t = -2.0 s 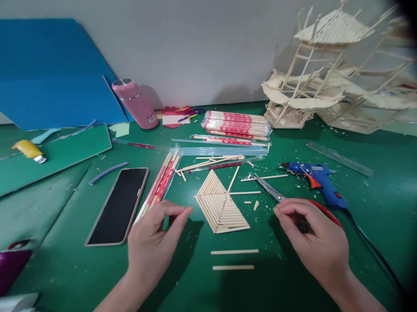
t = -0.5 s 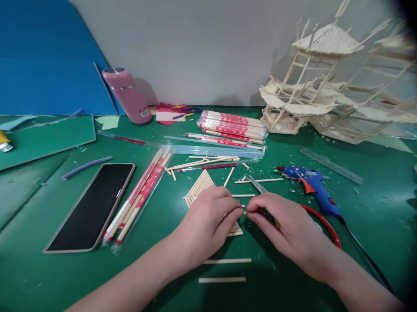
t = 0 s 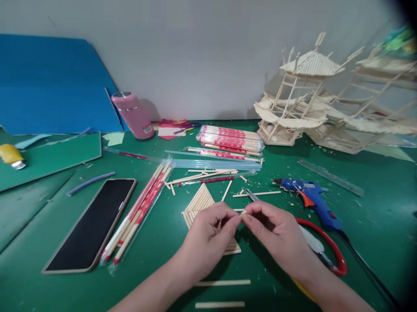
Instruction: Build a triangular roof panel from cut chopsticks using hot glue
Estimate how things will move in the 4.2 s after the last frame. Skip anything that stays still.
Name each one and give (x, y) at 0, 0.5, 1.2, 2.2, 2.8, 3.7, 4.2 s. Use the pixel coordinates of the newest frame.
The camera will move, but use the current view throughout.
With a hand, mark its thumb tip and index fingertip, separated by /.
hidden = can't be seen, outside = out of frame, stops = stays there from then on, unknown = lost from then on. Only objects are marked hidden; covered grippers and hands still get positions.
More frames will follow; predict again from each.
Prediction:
red and yellow scissors: (296, 232) (296, 232) (296, 232) (296, 232) (296, 232) (291, 233) (285, 246)
small cut chopstick piece: (241, 215) (238, 215) (238, 218) (232, 215) (237, 221) (233, 213) (227, 208)
left hand: (240, 217)/(243, 231) (239, 220)/(237, 236) (236, 216)/(243, 218) (232, 209)/(229, 223) (239, 217)/(234, 227) (232, 212)/(228, 221) (227, 209)/(226, 214)
right hand: (245, 218)/(243, 224) (246, 216)/(243, 226) (244, 220)/(239, 226) (249, 216)/(248, 218) (248, 220)/(245, 227) (308, 257)/(304, 232) (287, 278)/(285, 231)

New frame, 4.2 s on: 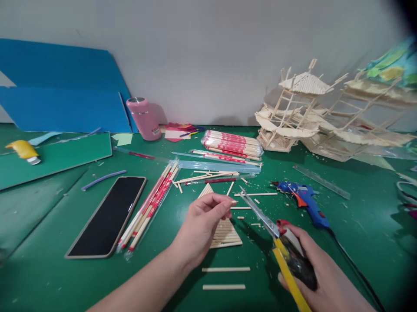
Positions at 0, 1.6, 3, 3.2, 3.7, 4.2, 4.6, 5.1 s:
red and yellow scissors: (280, 239) (269, 242) (289, 229) stops
left hand: (234, 204)/(233, 209) (237, 206)/(237, 211) (214, 234)/(220, 235) (216, 241)/(221, 246) (218, 247)/(222, 251) stops
right hand: (282, 267)/(281, 228) (271, 258)/(264, 232) (239, 241)/(240, 251) (236, 245)/(239, 255) (234, 245)/(238, 255) (233, 247)/(235, 250) (234, 244)/(238, 247) (239, 247)/(229, 249)

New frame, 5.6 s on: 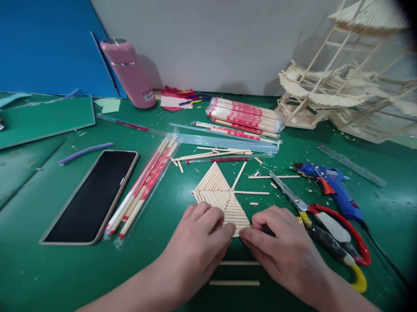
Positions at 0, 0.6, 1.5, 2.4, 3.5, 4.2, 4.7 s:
left hand: (225, 234)/(235, 235) (227, 234)/(235, 238) (227, 238)/(231, 242) (230, 234)/(235, 237) (230, 237)/(237, 238) (227, 244)/(241, 239) (235, 244)/(243, 234)
right hand: (252, 238)/(242, 237) (250, 238)/(240, 239) (252, 237)/(240, 240) (254, 239)/(242, 239) (275, 236)/(266, 234) (340, 234)/(337, 220) (340, 228)/(338, 216)

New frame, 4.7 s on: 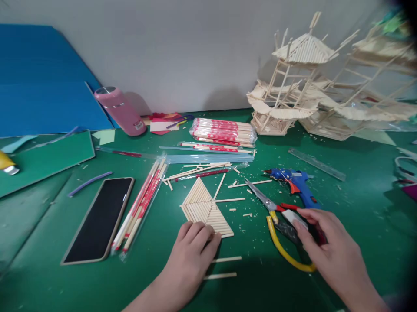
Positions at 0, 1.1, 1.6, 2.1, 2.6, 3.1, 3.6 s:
left hand: (215, 247)/(223, 238) (191, 230)/(199, 226) (186, 232)/(194, 227) (207, 238)/(218, 234) (243, 225)/(243, 227) (251, 226)/(248, 229) (204, 212)/(204, 222)
right hand: (296, 224)/(297, 214) (255, 219)/(252, 224) (261, 221)/(253, 227) (259, 221)/(255, 224) (258, 216)/(255, 222) (259, 216)/(258, 225) (299, 231)/(297, 216)

